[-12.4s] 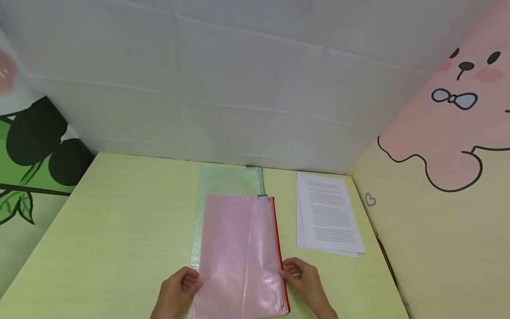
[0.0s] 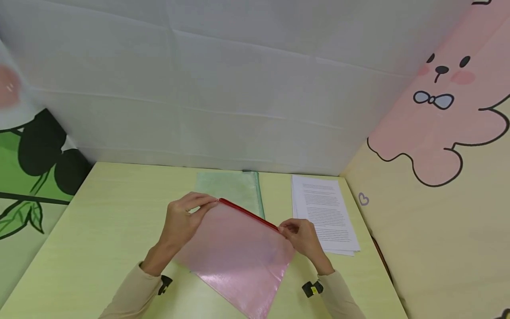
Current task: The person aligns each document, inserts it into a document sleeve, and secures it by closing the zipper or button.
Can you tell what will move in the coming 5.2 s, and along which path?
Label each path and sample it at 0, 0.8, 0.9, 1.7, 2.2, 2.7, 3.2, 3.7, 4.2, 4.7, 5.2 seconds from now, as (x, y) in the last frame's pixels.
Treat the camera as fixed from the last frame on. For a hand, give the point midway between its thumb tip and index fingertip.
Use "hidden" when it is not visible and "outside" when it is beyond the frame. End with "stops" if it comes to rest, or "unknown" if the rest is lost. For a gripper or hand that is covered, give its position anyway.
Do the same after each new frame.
pink mesh document sleeve with red zipper: (233, 253) (226, 250) (226, 249) (225, 246) (228, 249) (232, 254) (234, 255) (233, 255) (237, 249) stops
left hand: (209, 204) (193, 203) (193, 203) (187, 202) (194, 206) (205, 211) (210, 212) (214, 203) (213, 196) (210, 216) (206, 235)
right hand: (273, 228) (281, 233) (282, 234) (289, 235) (290, 237) (278, 231) (258, 229) (257, 226) (260, 228) stops

